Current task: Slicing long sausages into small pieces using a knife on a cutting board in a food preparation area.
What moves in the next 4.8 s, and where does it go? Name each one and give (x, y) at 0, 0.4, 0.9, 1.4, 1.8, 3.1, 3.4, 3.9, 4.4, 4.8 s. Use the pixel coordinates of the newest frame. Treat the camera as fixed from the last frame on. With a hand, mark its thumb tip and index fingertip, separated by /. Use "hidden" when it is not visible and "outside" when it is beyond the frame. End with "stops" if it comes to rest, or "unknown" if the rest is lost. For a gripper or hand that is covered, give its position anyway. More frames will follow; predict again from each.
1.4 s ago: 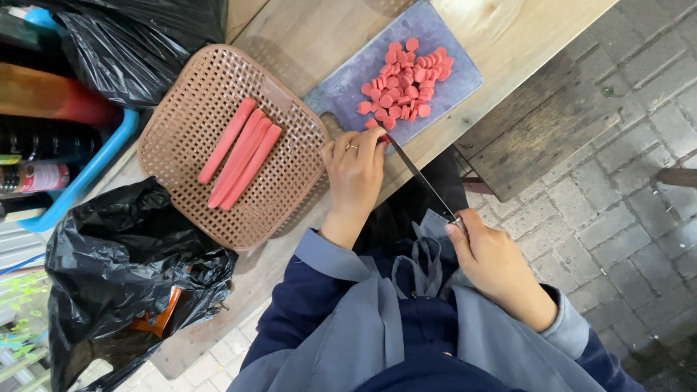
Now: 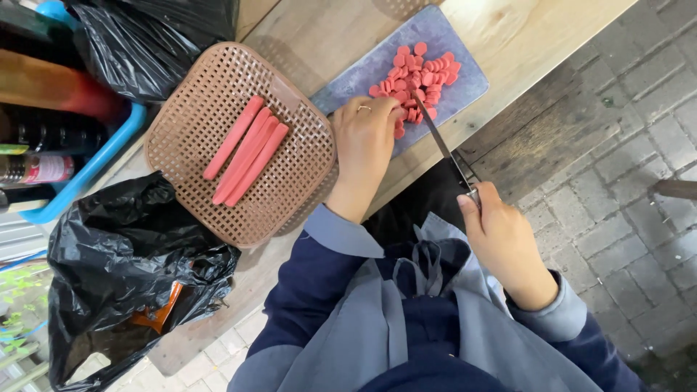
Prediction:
kitchen knife: (450, 159) (435, 180) (425, 189) (422, 187) (418, 179) (418, 177) (441, 156) (422, 195) (433, 167) (432, 174)
short pink sausage piece: (400, 112) (379, 129) (378, 139) (377, 138) (375, 138) (378, 134) (374, 125) (367, 112) (372, 121) (375, 129)
left hand: (401, 113)/(393, 107) (382, 137)/(372, 123) (378, 140)/(376, 147) (375, 142)/(375, 148) (375, 146)/(377, 143) (376, 138)/(378, 140) (376, 118)/(373, 107) (368, 112)/(362, 116) (379, 142)/(376, 135) (383, 148)/(382, 141)
right hand: (464, 200)/(471, 201) (454, 221)/(460, 217) (447, 231)/(453, 228) (443, 230)/(453, 227) (431, 215)/(447, 213) (432, 215)/(447, 214) (459, 203)/(468, 205) (448, 237)/(458, 236) (449, 196)/(461, 202) (453, 208)/(460, 210)

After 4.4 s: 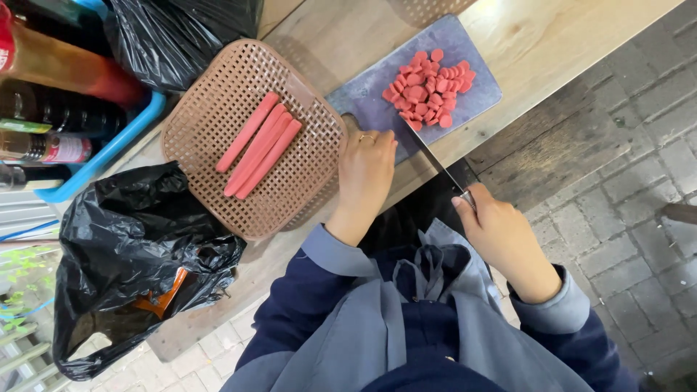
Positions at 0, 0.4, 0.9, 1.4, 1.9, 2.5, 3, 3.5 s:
kitchen knife: (444, 171) (443, 178) (436, 189) (434, 188) (425, 183) (442, 153) (501, 157) (512, 166)
purple-gray cutting board: (414, 94) (414, 94) (414, 94) (414, 94) (414, 94) (414, 94) (409, 105) (414, 143)
short pink sausage piece: (387, 122) (390, 130) (394, 140) (394, 139) hidden hidden hidden hidden
left hand: (392, 143)/(390, 136) (396, 149)/(396, 142) (392, 143)/(393, 144) (392, 143)/(393, 143) (387, 146)/(391, 140) (394, 139)/(395, 136) (393, 174)/(383, 152) (421, 238)/(413, 204)
right hand: (458, 201)/(470, 208) (461, 213)/(468, 216) (457, 230)/(464, 229) (455, 228)/(460, 230) (441, 212)/(448, 217) (451, 189)/(465, 188) (508, 201)/(509, 204) (517, 211)/(514, 213)

